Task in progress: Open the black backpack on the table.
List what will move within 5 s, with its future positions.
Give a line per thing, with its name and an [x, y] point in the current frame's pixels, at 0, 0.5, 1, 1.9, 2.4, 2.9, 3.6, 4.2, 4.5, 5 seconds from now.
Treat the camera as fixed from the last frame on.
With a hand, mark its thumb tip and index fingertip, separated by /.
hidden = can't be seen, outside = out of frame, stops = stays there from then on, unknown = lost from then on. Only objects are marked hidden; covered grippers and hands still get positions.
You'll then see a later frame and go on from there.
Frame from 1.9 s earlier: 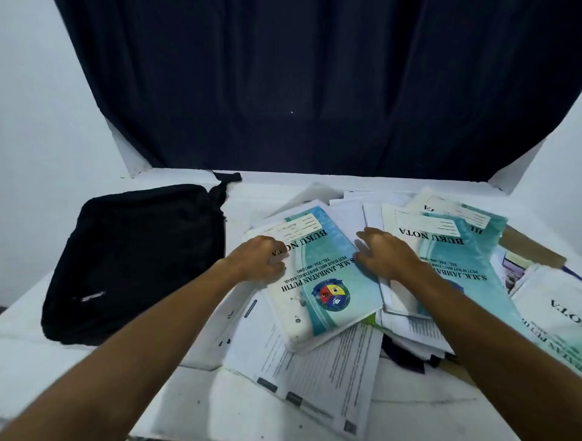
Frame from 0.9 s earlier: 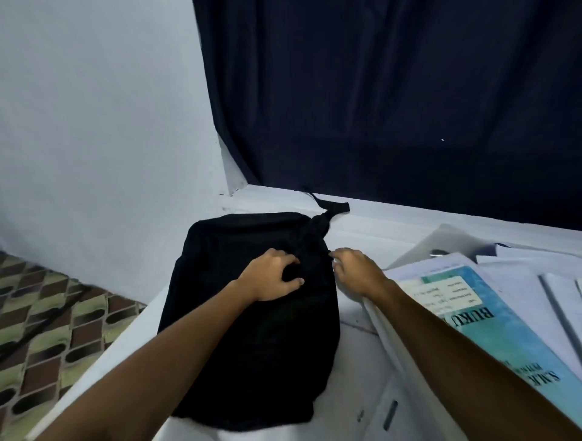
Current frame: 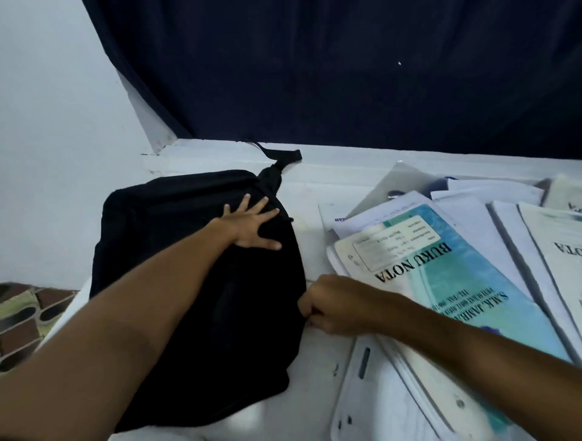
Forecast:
black backpack: [207, 296] [210, 323] [222, 340] [224, 318] [214, 315] [218, 302] [213, 309] [224, 310] [218, 311] [222, 307]
left hand: [279, 248]/[276, 208] [316, 325]/[322, 359] [316, 328]/[340, 346] outside [111, 356]/[94, 386] [93, 274]/[82, 288] [190, 390]/[126, 326] [195, 399]/[133, 326] [193, 402]/[134, 326] [177, 400]/[133, 321]
right hand: [309, 317]/[306, 318] [320, 325]/[321, 325] [308, 291]/[313, 308] [194, 433]/[205, 400] [120, 428]/[170, 391] [161, 417]/[175, 414] [171, 385]/[159, 371] [169, 337]/[169, 330] [147, 268]/[152, 264] [166, 244]/[162, 219]

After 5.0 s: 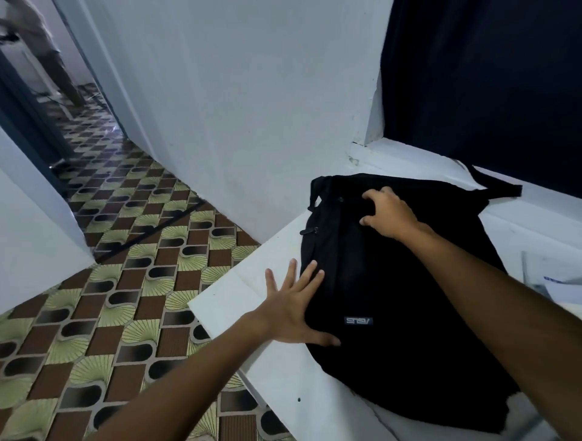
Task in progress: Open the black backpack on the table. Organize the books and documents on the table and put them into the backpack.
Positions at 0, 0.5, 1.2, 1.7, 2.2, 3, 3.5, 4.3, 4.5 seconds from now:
black backpack: [405, 296] [418, 301] [437, 313] [411, 252] [407, 253] [396, 279] stops
left hand: [338, 344]/[321, 266] [368, 352]/[368, 292] [377, 230]/[369, 242] [404, 245]/[415, 195] [390, 226]/[404, 182] [542, 276]/[542, 239] outside outside outside
right hand: [361, 221]/[363, 200] [517, 392]/[472, 330] [510, 246]/[543, 260] [476, 123]/[461, 144] [424, 232]/[425, 186] [573, 294]/[571, 260] outside outside outside

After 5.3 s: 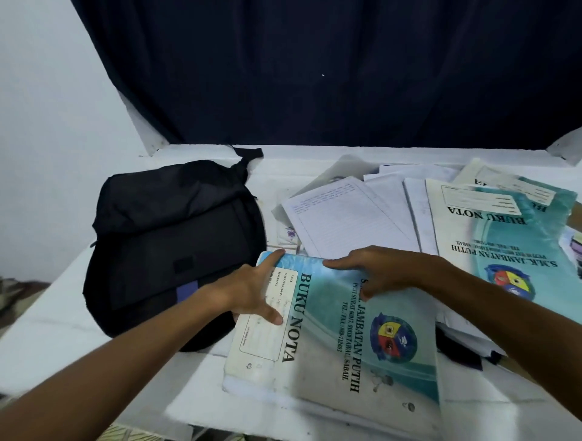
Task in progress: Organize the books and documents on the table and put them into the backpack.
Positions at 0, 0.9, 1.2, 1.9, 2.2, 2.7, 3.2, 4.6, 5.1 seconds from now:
teal and white Buku Nota notebook: [496, 250] [480, 253] [479, 253] [505, 228] [445, 211] [363, 318] [367, 325] [305, 335] [305, 335]
teal and white Buku Nota notebook: [527, 189] [527, 189] [527, 189] [527, 189] [527, 189] [527, 189] [527, 189] [493, 220] [494, 217]
left hand: [282, 323]/[283, 248] [484, 248]/[457, 206] [486, 265]/[473, 217] [486, 230]/[470, 193] [425, 218]/[411, 181] [311, 314]/[324, 244] [324, 359]/[338, 295] [484, 214]/[461, 193] [483, 213]/[455, 188]
right hand: [359, 294]/[321, 259] [563, 276]/[564, 257] [565, 279]/[562, 252] outside/[581, 216] [531, 240]/[503, 198] [418, 303]/[383, 266] [396, 302]/[375, 276] [542, 233]/[551, 222] [542, 226]/[550, 211]

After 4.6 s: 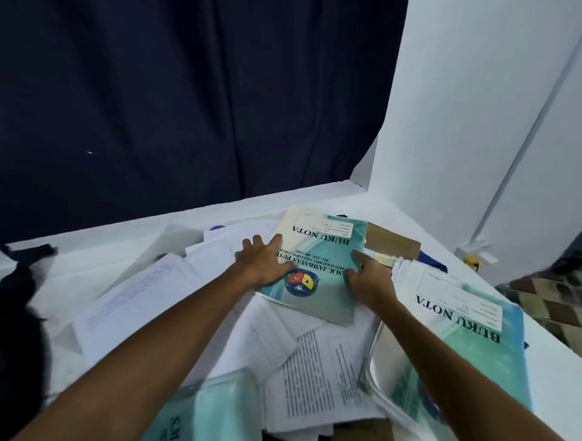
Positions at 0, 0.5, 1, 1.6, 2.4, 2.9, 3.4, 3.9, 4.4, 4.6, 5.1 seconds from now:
teal and white Buku Nota notebook: [314, 262] [311, 260] [206, 301] outside outside outside stops
green and white Buku Nota notebook: [455, 350] [455, 350] [455, 350] [455, 350] [455, 350] [455, 350] [449, 361] [445, 360] [453, 338] [418, 315] [182, 384]
left hand: [298, 264]/[279, 245] [294, 267]/[275, 240] [206, 301]/[180, 262] outside outside [351, 402]/[346, 344] [429, 370]/[404, 319] [417, 366]/[386, 330] [406, 351]/[373, 305] [368, 328]/[340, 286] outside/[79, 398]
right hand: [347, 268]/[353, 253] [341, 265]/[344, 248] [276, 296]/[272, 257] [223, 395]/[178, 372] outside/[162, 418] [434, 360]/[437, 328] [479, 381]/[489, 351] [495, 389]/[498, 351] [514, 373]/[518, 323] [474, 345]/[481, 293] [241, 374]/[232, 323]

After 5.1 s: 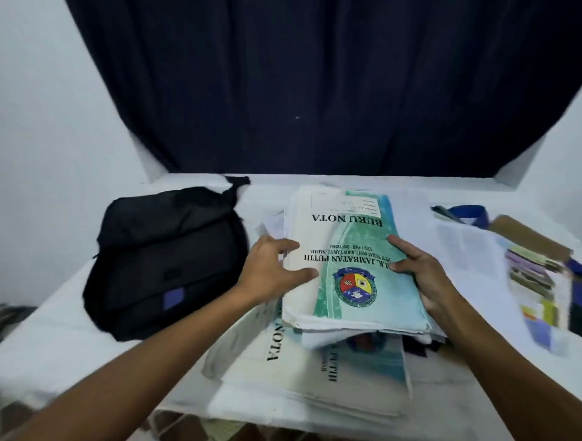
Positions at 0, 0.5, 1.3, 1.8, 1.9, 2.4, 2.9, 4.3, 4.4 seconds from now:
green and white Buku Nota notebook: [353, 259] [335, 331] [312, 336] [309, 331] [308, 331] [310, 329] [318, 324] [280, 261] [282, 255]
left hand: [316, 272]/[299, 244] [287, 308]/[284, 272] [279, 315]/[283, 275] [308, 294]/[307, 270] [308, 295]/[306, 272] [310, 292]/[310, 279] [298, 284]/[314, 234] [262, 263]/[196, 214] [262, 265]/[197, 217]
right hand: [387, 270]/[384, 240] [356, 292]/[323, 274] [331, 292]/[319, 278] [309, 415]/[299, 323] [313, 417]/[299, 321] [321, 412]/[301, 320] [387, 282]/[412, 240] [330, 269]/[387, 212] [333, 269]/[389, 211]

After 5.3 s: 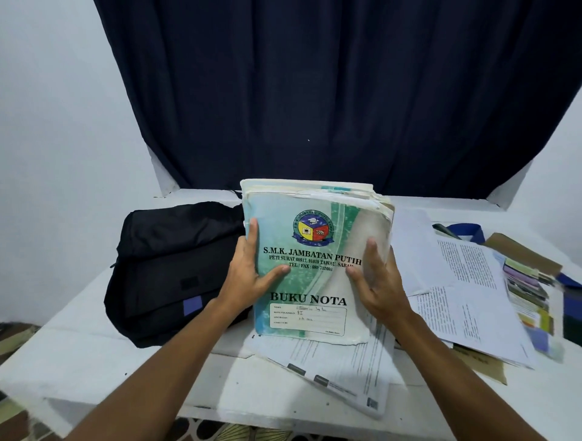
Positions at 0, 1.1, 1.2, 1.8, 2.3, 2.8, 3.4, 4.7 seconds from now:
black backpack: [177, 271] [177, 271] [177, 271] [177, 271] [177, 271] [177, 271] [177, 271] [170, 307]
green and white Buku Nota notebook: [314, 266] [316, 264] [317, 263] [324, 230] [319, 216] [294, 220] [250, 265] [219, 264]
left hand: [289, 265]/[250, 212] [289, 284]/[272, 223] [291, 282]/[276, 220] [262, 221]/[229, 201] [291, 257]/[244, 223] [241, 254]/[216, 224] [179, 302]/[185, 251] [184, 245]/[179, 218]
right hand: [348, 263]/[368, 224] [346, 279]/[351, 233] [347, 277]/[349, 231] [351, 237]/[366, 201] [332, 228]/[363, 196] [398, 217]/[362, 208] [307, 250]/[299, 234] [253, 276]/[267, 255]

